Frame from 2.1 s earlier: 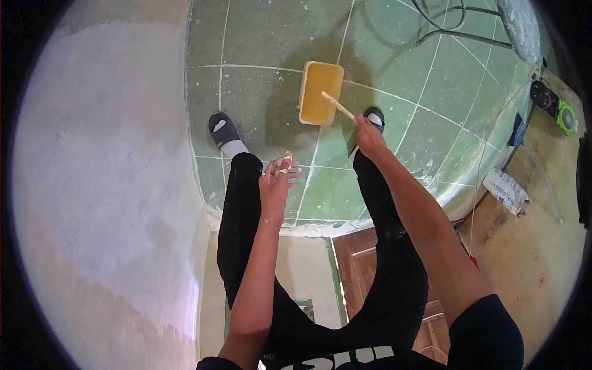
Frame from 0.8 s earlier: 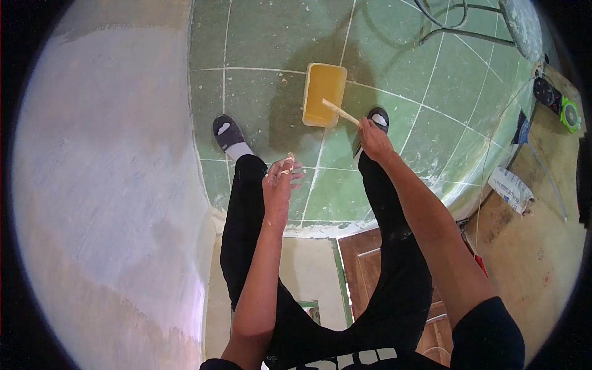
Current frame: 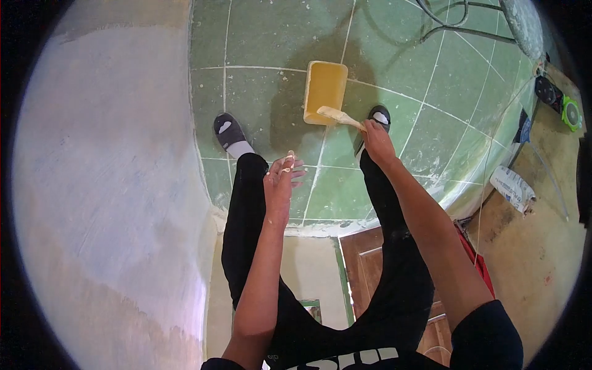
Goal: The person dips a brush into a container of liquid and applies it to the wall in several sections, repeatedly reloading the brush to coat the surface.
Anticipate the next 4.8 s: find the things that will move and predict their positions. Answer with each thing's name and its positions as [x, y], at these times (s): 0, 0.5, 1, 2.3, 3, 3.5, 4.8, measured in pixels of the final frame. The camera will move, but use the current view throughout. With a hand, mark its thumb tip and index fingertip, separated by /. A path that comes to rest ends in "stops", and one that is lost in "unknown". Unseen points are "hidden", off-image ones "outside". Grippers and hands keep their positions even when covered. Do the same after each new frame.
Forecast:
wide paintbrush with wooden handle: [343, 118] [347, 116] [341, 115] hidden hidden [67, 37] [175, 28]
left hand: [291, 157]/[297, 159] [289, 158]/[295, 158] [288, 158]/[295, 159] [225, 137]/[254, 136] [222, 132]/[252, 133] [216, 130]/[245, 129] [212, 121]/[241, 123]

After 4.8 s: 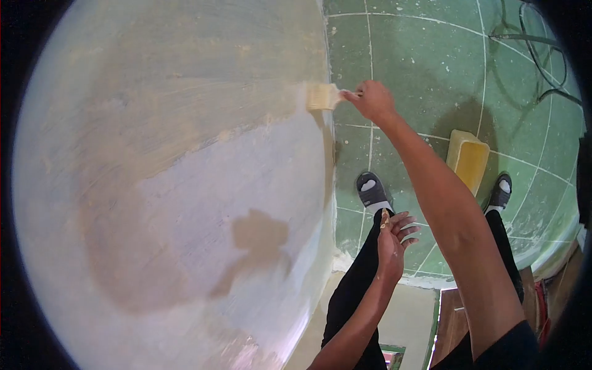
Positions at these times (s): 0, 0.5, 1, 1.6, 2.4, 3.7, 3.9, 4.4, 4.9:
wide paintbrush with wooden handle: [332, 96] [295, 103] [346, 99] [315, 83] [319, 85] [338, 106] [391, 126] [484, 182] [470, 167]
left hand: [385, 213]/[408, 214] [378, 213]/[401, 214] [362, 210]/[387, 208] [361, 207]/[385, 206] [366, 207]/[390, 205] [385, 208]/[407, 206] [399, 218]/[418, 218] [416, 231]/[430, 228] [415, 238]/[427, 234]
right hand: [340, 92]/[358, 99] [318, 101]/[339, 108] [352, 99]/[365, 102] [334, 82]/[352, 89] [331, 82]/[352, 84] [349, 103]/[365, 111] [407, 135]/[415, 136] [489, 192]/[493, 193] [472, 173]/[477, 173]

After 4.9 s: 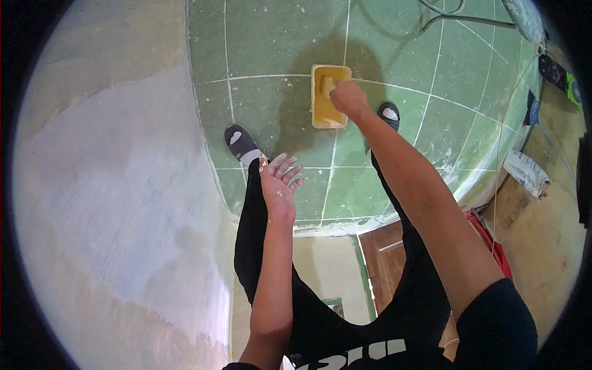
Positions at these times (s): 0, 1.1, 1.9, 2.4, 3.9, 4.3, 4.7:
wide paintbrush with wooden handle: [329, 87] [354, 118] [351, 121] [350, 123] [352, 117] [233, 73] [65, 137]
right hand: [332, 92]/[340, 93] [372, 131]/[375, 126] [371, 134]/[373, 125] [371, 134]/[374, 130] [369, 128]/[374, 126] [247, 71]/[261, 74] [70, 125]/[92, 120]

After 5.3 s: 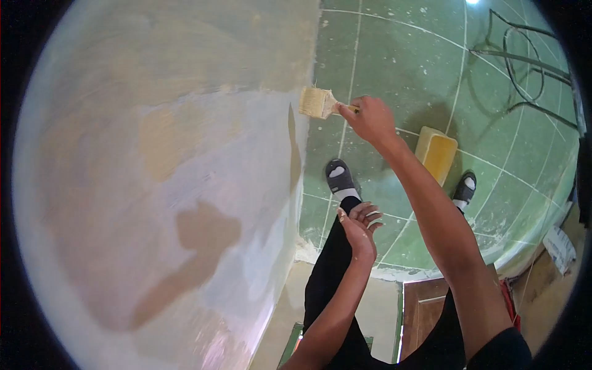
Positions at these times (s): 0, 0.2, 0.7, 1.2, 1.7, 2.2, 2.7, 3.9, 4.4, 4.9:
wide paintbrush with wooden handle: [327, 104] [336, 92] [311, 75] [313, 78] [319, 72] [318, 76] [321, 69] [281, 76] [316, 100] [268, 128]
left hand: [340, 210]/[370, 204] [334, 204]/[366, 198] [336, 196]/[366, 192] [328, 184]/[355, 181] [335, 184]/[361, 181] [335, 176]/[358, 179] [337, 174]/[362, 176] [325, 196]/[351, 191] [319, 198]/[346, 191] [333, 204]/[350, 195]
right hand: [339, 108]/[353, 115] [346, 95]/[359, 98] [318, 73]/[336, 79] [323, 80]/[338, 88] [324, 72]/[339, 71] [328, 80]/[339, 88] [329, 67]/[338, 70] [309, 82]/[322, 86] [324, 105]/[334, 111] [297, 133]/[308, 136]

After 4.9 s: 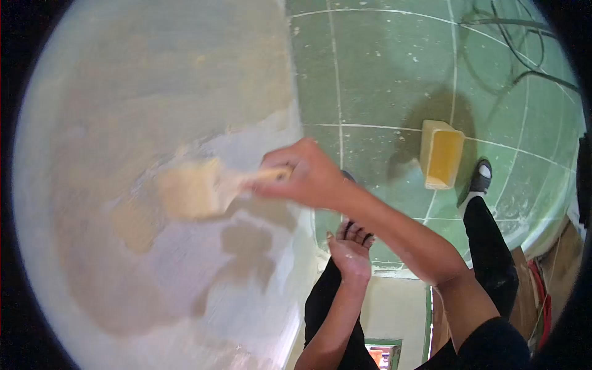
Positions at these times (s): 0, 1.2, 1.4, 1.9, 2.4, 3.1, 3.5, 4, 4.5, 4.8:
wide paintbrush with wooden handle: [223, 185] [188, 185] [252, 151] [51, 287] [239, 156] [202, 186] [127, 258] [280, 143] [289, 169] [462, 189]
left hand: [327, 231]/[346, 217] [319, 317]/[341, 307] [319, 318]/[342, 308] [313, 320]/[336, 312] [310, 326]/[332, 315] [313, 330]/[338, 319] [316, 326]/[340, 315] [350, 254]/[368, 245] [378, 245]/[392, 238] [390, 240]/[403, 234]
right hand: [252, 186]/[271, 181] [204, 189]/[243, 187] [261, 150]/[294, 149] [66, 317]/[100, 312] [258, 159]/[292, 169] [213, 188]/[258, 190] [142, 272]/[185, 268] [293, 147]/[313, 150] [316, 178]/[341, 176] [476, 202]/[477, 198]

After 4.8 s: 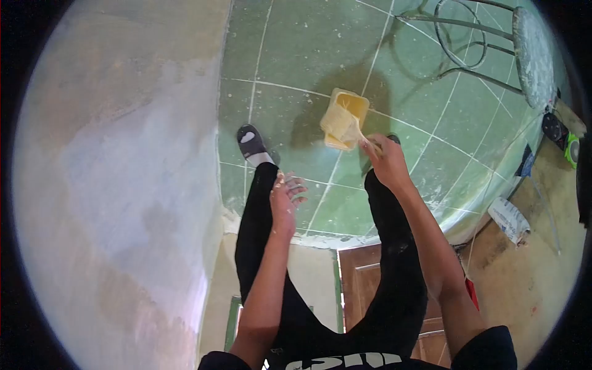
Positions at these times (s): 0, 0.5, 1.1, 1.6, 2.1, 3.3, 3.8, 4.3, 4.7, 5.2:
wide paintbrush with wooden handle: [351, 129] [354, 125] [346, 120] [357, 132] [365, 136] [365, 139] [362, 143] [364, 139] [360, 139] [358, 131]
left hand: [279, 174]/[294, 174] [285, 173]/[298, 170] [284, 178]/[298, 175] [289, 180]/[303, 178] [290, 180]/[304, 177] [294, 180]/[306, 177] [294, 181]/[306, 179] [293, 181]/[305, 179] [289, 181]/[302, 179] [284, 180]/[297, 178]
right hand: [363, 141]/[367, 142] [359, 131]/[361, 133] [352, 126]/[353, 127] [363, 142]/[367, 141] [383, 153]/[384, 144] [380, 154]/[380, 148] [377, 155]/[381, 148] [380, 155]/[382, 143] [377, 154]/[380, 146] [372, 147]/[376, 147]

